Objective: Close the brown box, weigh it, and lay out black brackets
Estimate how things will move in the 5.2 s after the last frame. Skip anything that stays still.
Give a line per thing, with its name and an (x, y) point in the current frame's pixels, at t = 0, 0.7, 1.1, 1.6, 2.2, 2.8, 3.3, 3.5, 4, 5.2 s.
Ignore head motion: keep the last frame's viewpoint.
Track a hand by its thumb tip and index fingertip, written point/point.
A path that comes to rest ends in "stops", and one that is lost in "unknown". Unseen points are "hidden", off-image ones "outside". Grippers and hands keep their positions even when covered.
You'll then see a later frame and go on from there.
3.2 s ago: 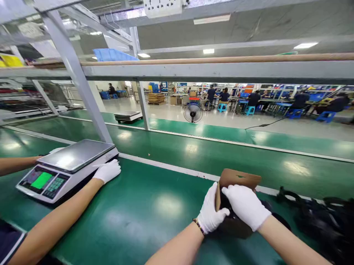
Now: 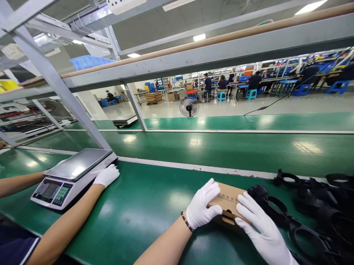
brown cardboard box: (228, 205) (226, 203) (216, 211) (236, 222) (248, 212) (151, 185) (84, 158) stops
black ring bracket: hidden outside outside outside outside outside (259, 228) (242, 213) (217, 191) (222, 214)
black ring bracket: (268, 202) (268, 202) (268, 202) (268, 202) (268, 202) (268, 202) (268, 202) (268, 202) (268, 202) (262, 185)
left hand: (221, 212)/(221, 189) (218, 199)/(213, 180) (219, 201)/(212, 178) (216, 199)/(210, 179) (201, 185)/(197, 170) (158, 180)/(161, 173) (217, 197)/(212, 185) (217, 196)/(214, 185) (205, 183)/(208, 180) (213, 196)/(220, 199)
right hand: (242, 219)/(238, 206) (241, 224)/(232, 214) (230, 219)/(227, 213) (228, 211)/(227, 201) (240, 199)/(239, 185) (213, 226)/(214, 226) (276, 240)/(270, 226) (272, 249)/(268, 246) (211, 203)/(210, 196) (271, 186)/(263, 179)

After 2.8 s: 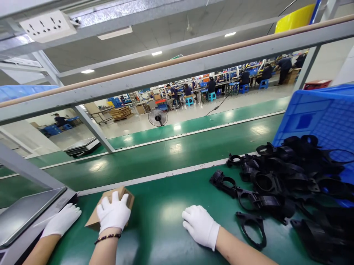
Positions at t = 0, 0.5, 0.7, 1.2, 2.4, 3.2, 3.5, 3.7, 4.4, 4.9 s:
brown cardboard box: (111, 208) (6, 208) stops
black ring bracket: (252, 228) (220, 209) (208, 202) (188, 189) (191, 208) stops
black ring bracket: (223, 183) (223, 183) (223, 183) (223, 183) (220, 171) (206, 184) stops
black ring bracket: (247, 199) (247, 199) (247, 199) (247, 199) (247, 199) (222, 181) (217, 178) stops
black ring bracket: hidden hidden hidden hidden hidden hidden hidden (239, 203) (212, 208) (216, 210)
left hand: (127, 201)/(131, 193) (189, 195)/(184, 185) (188, 194)/(185, 185) (176, 186)/(180, 182) (184, 195)/(191, 195) (186, 194)/(193, 193) stops
right hand: (186, 223)/(187, 222) (227, 210)/(224, 201) (228, 219)/(226, 218) (183, 202)/(182, 196) (223, 169)/(219, 166) (230, 185)/(225, 178) (217, 177)/(220, 173) (223, 173)/(225, 170) (220, 206)/(211, 208) (251, 203)/(252, 195)

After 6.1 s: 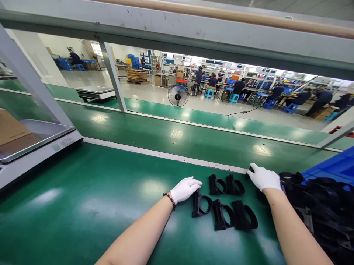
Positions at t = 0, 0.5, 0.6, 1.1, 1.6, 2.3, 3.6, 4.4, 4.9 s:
black ring bracket: (251, 174) (206, 160) (199, 165) (200, 184) stops
black ring bracket: hidden hidden hidden hidden (299, 246) (299, 246) (279, 264) (257, 263) (262, 263)
black ring bracket: hidden hidden hidden hidden hidden (300, 240) (300, 240) (300, 240) (288, 240)
left hand: (198, 185)/(203, 187) (190, 171)/(190, 165) (189, 172)/(190, 166) (191, 181)/(197, 180) (188, 174)/(192, 172) (188, 174)/(192, 173) stops
right hand: (250, 171)/(251, 167) (206, 167)/(205, 164) (199, 173)/(198, 170) (259, 190)/(256, 181) (326, 262)/(314, 245) (269, 254)/(259, 260) outside (266, 255)/(261, 237) (302, 248)/(292, 238)

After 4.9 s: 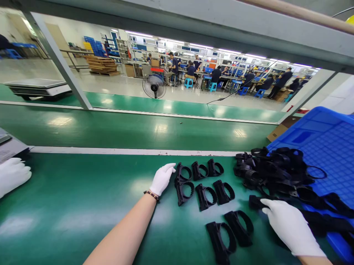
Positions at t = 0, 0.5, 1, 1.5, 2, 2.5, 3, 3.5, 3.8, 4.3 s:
black ring bracket: (258, 203) (250, 197) (248, 202) stops
black ring bracket: hidden hidden hidden (242, 159) (220, 159) stops
black ring bracket: hidden hidden hidden (240, 173) (240, 173) (238, 172) (233, 174) stops
right hand: (267, 206)/(261, 201) (258, 203)/(251, 196) (260, 188)/(253, 184) (242, 162)/(244, 164) (221, 150)/(228, 157) (241, 177)/(244, 176) (250, 169)/(246, 168) (250, 166)/(253, 170) (253, 182)/(258, 180) (272, 177)/(267, 173)

